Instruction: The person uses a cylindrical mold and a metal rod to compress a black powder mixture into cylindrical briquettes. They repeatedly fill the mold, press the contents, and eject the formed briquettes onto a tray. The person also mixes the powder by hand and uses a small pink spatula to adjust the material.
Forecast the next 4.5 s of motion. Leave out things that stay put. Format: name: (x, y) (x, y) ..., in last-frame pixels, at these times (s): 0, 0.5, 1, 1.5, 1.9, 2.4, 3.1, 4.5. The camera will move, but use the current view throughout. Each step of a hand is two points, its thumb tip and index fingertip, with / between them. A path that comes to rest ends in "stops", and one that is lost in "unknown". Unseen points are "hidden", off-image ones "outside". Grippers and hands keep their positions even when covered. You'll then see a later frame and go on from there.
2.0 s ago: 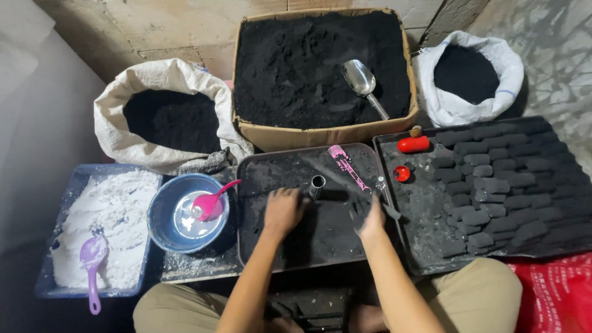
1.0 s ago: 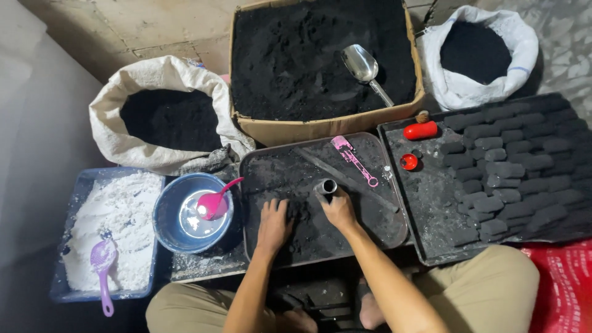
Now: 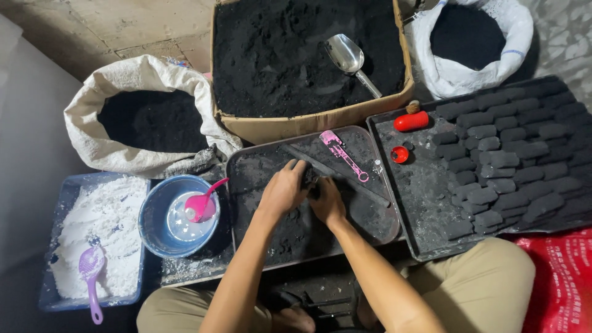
left hand: (304, 189)/(304, 168) (304, 192)/(306, 169) (291, 192)/(280, 180) (302, 213)/(282, 187) (293, 203)/(287, 194) (320, 196)/(315, 177) (320, 200)/(317, 177) (297, 202)/(294, 196)

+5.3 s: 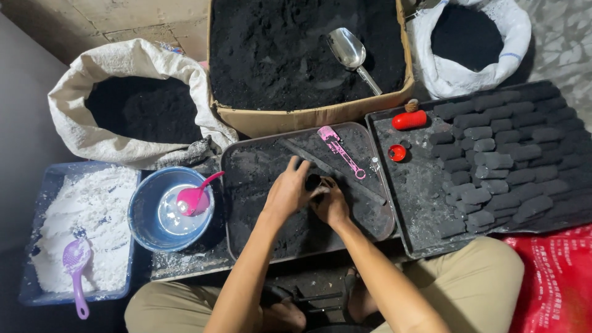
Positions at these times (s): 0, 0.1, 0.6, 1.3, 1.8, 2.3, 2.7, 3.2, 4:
left hand: (318, 188)/(310, 168) (321, 192)/(314, 167) (308, 214)/(303, 178) (283, 211)/(281, 201) (277, 208)/(274, 199) (316, 190)/(307, 179) (322, 195)/(314, 171) (330, 197)/(317, 159) (297, 184)/(295, 170)

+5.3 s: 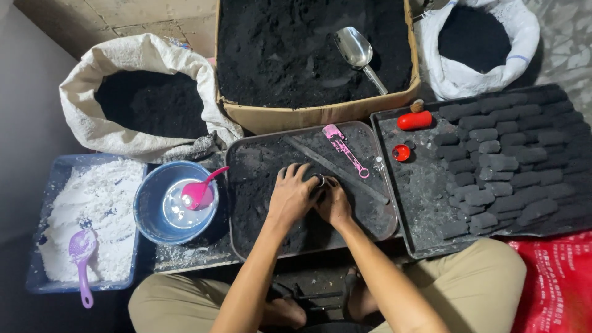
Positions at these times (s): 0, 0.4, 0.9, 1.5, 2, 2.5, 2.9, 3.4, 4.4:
long dark metal rod: (339, 170) (339, 170) (339, 170) (339, 170) (339, 170) (339, 170) (339, 170) (337, 168) (378, 100)
right hand: (314, 199)/(317, 184) (312, 196)/(315, 184) (312, 196)/(312, 187) (313, 192)/(315, 187) (318, 194)/(316, 186) (313, 196)/(316, 180) (340, 190)/(343, 171) (351, 183)/(338, 176) (367, 84)/(357, 103)

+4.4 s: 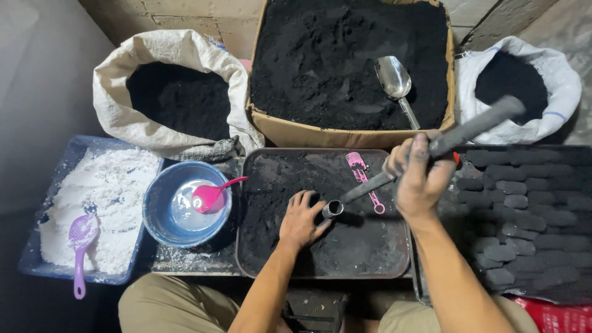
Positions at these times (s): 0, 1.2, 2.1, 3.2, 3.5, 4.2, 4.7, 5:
long dark metal rod: (430, 151) (368, 194) (362, 192) (365, 188) (368, 185) (376, 183) (363, 183) (376, 186)
left hand: (330, 223)/(324, 205) (348, 216)/(340, 207) (346, 209)/(339, 214) (346, 207)/(338, 211) (340, 217)/(333, 208) stops
right hand: (421, 132)/(404, 147) (346, 179)/(349, 203) (328, 185)/(337, 203) (341, 174)/(347, 202) (342, 173)/(349, 197) (346, 172)/(358, 201) (335, 178)/(346, 203) (347, 180)/(355, 198)

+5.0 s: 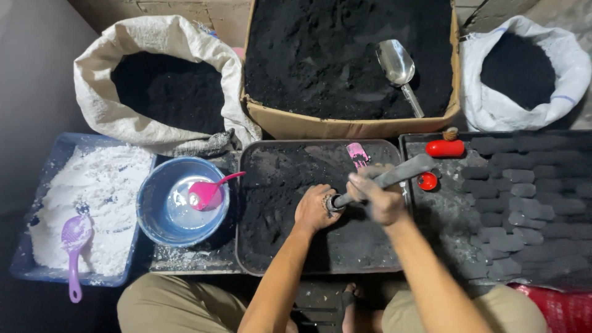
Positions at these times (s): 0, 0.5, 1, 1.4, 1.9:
long dark metal rod: (382, 181) (371, 181) (378, 177) (380, 180) (365, 185)
right hand: (351, 176)/(360, 195) (336, 181)/(353, 204) (345, 170)/(357, 195) (356, 162)/(356, 186) (332, 182)/(349, 204)

